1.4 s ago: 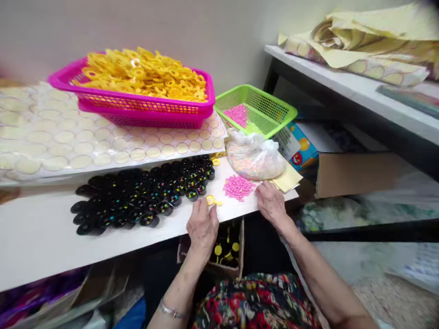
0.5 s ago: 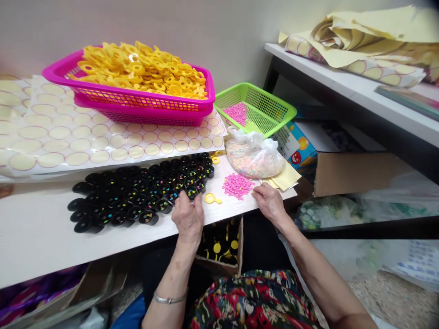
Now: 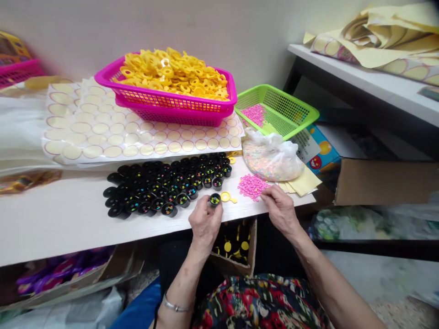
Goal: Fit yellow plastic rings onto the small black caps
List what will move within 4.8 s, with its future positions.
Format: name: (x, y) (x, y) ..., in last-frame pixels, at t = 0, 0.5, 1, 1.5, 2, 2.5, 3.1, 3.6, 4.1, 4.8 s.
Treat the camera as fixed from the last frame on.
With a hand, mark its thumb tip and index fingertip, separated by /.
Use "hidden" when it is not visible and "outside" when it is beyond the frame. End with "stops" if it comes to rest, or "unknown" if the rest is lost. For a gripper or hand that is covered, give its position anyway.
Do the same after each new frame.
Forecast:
yellow plastic ring with handle: (226, 196) (226, 196) (226, 196) (226, 196) (231, 196) (227, 242) (226, 247) (226, 212) (221, 202) (225, 207)
small black cap with beads: (215, 199) (222, 208) (220, 213) (217, 211) (216, 207) (220, 207) (220, 207) (220, 207) (220, 207) (223, 211)
left hand: (219, 204)/(214, 198) (225, 213)/(225, 206) (226, 213)/(226, 210) (219, 216)/(218, 210) (220, 211)/(216, 205) (220, 234)/(221, 233) (203, 272)/(201, 253) (186, 237)/(185, 227) (215, 200)/(218, 200) (221, 199)/(224, 201)
right hand: (265, 197)/(263, 200) (225, 204)/(222, 211) (224, 207)/(222, 212) (234, 203)/(230, 204) (239, 202)/(236, 206) (234, 243)/(241, 252) (225, 260)/(220, 248) (227, 220)/(220, 207) (223, 208)/(221, 205) (222, 197)/(220, 202)

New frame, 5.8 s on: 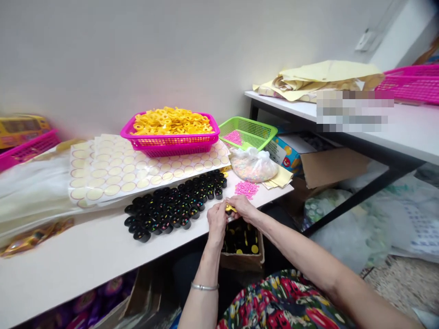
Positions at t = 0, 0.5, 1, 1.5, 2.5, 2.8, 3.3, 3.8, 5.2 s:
yellow plastic ring with handle: (229, 209) (229, 209) (235, 206) (268, 216) (257, 228) (243, 236) hidden hidden hidden
small black cap with beads: (185, 223) (185, 223) (185, 223) (185, 223) (185, 223) (185, 223) (186, 223) (240, 209) (236, 204)
left hand: (226, 201)/(228, 207) (227, 203)/(229, 206) (243, 210)/(236, 204) (270, 217)/(271, 212) (257, 232)/(260, 227) (193, 230)/(184, 230) (194, 220)/(187, 224) (242, 212)/(241, 208) (239, 208)/(236, 204)
right hand: (225, 199)/(227, 208) (227, 197)/(230, 206) (246, 213)/(246, 212) (274, 225)/(257, 209) (253, 235)/(246, 230) (243, 240)/(240, 234) (258, 201)/(256, 205) (255, 197)/(253, 201) (263, 176)/(262, 177)

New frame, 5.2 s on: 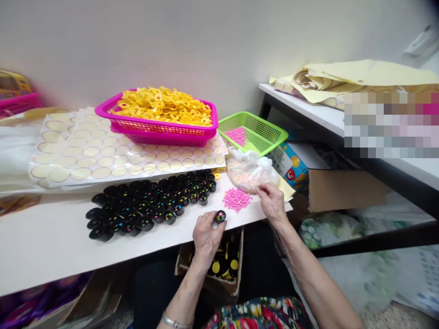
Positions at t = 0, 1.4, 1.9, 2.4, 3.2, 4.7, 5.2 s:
yellow plastic ring with handle: (217, 176) (224, 176) (224, 187) (220, 219) (221, 214) (230, 242) (236, 254)
left hand: (222, 221)/(220, 215) (222, 229)/(216, 211) (205, 217)/(202, 211) (219, 215)/(216, 216) (220, 209)/(220, 217) (237, 256)/(234, 233) (245, 265)/(246, 254)
right hand: (258, 190)/(257, 190) (224, 182)/(224, 182) (223, 192)/(222, 189) (218, 227)/(216, 221) (224, 217)/(222, 218) (228, 219)/(221, 233) (240, 268)/(225, 253)

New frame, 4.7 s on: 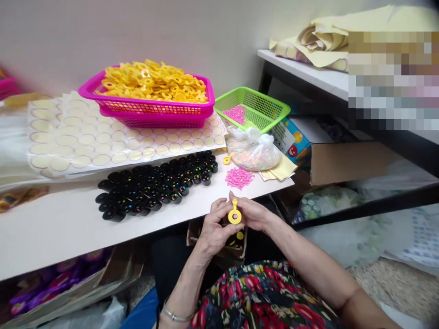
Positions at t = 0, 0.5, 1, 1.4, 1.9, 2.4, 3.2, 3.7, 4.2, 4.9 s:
yellow plastic ring with handle: (235, 216) (241, 225) (238, 228) (237, 228) (233, 228) (227, 222) (222, 178) (225, 231) (223, 236) hidden
small black cap with beads: (206, 178) (206, 178) (206, 178) (206, 178) (206, 178) (206, 178) (204, 179) (206, 181) (218, 186) (219, 186)
left hand: (242, 227)/(238, 208) (250, 234)/(250, 224) (243, 236)/(247, 228) (240, 235)/(245, 231) (238, 234)/(242, 228) (235, 230)/(232, 219) (208, 186)/(204, 183) (210, 182)/(207, 190) (223, 190)/(218, 188) (223, 193)/(217, 187)
right hand: (231, 195)/(225, 209) (245, 236)/(231, 225) (243, 241)/(224, 227) (236, 241)/(225, 229) (236, 239)/(225, 226) (229, 238)/(218, 216) (219, 188)/(220, 181) (225, 234)/(225, 224) (225, 236)/(223, 225) (243, 189)/(241, 193)

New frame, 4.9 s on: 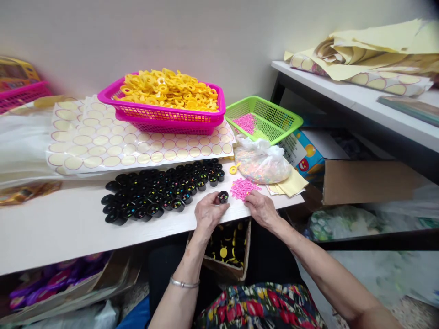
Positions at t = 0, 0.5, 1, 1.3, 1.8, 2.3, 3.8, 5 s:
left hand: (227, 204)/(221, 197) (228, 203)/(222, 197) (228, 204)/(223, 198) (228, 203)/(224, 200) (228, 203)/(224, 201) (230, 202)/(225, 202) stops
right hand: (248, 202)/(246, 206) (251, 203)/(251, 208) (252, 205)/(250, 210) (253, 203)/(255, 208) (254, 201)/(257, 206) (244, 199)/(242, 202) (227, 191)/(228, 195) (221, 193)/(230, 195)

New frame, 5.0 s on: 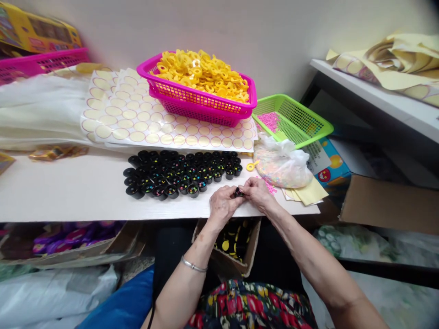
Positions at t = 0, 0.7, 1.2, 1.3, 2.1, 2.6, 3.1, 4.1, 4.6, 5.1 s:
yellow plastic ring with handle: (250, 166) (251, 167) (254, 166) (252, 188) (242, 189) (240, 189) (240, 192) (241, 190) (244, 190) (240, 194)
left hand: (246, 197)/(239, 198) (245, 198)/(238, 200) (240, 199)/(235, 187) (238, 201)/(236, 192) (236, 189)/(234, 191) (242, 184)/(242, 185) (243, 183)/(243, 185) unknown
right hand: (239, 186)/(247, 190) (255, 171)/(251, 171) (254, 171)/(251, 172) (254, 184)/(249, 188) (242, 195)/(245, 194) (240, 192)/(241, 194) (243, 182)/(239, 188) (242, 184)/(242, 187) (242, 185)/(242, 189) (242, 186)/(242, 191)

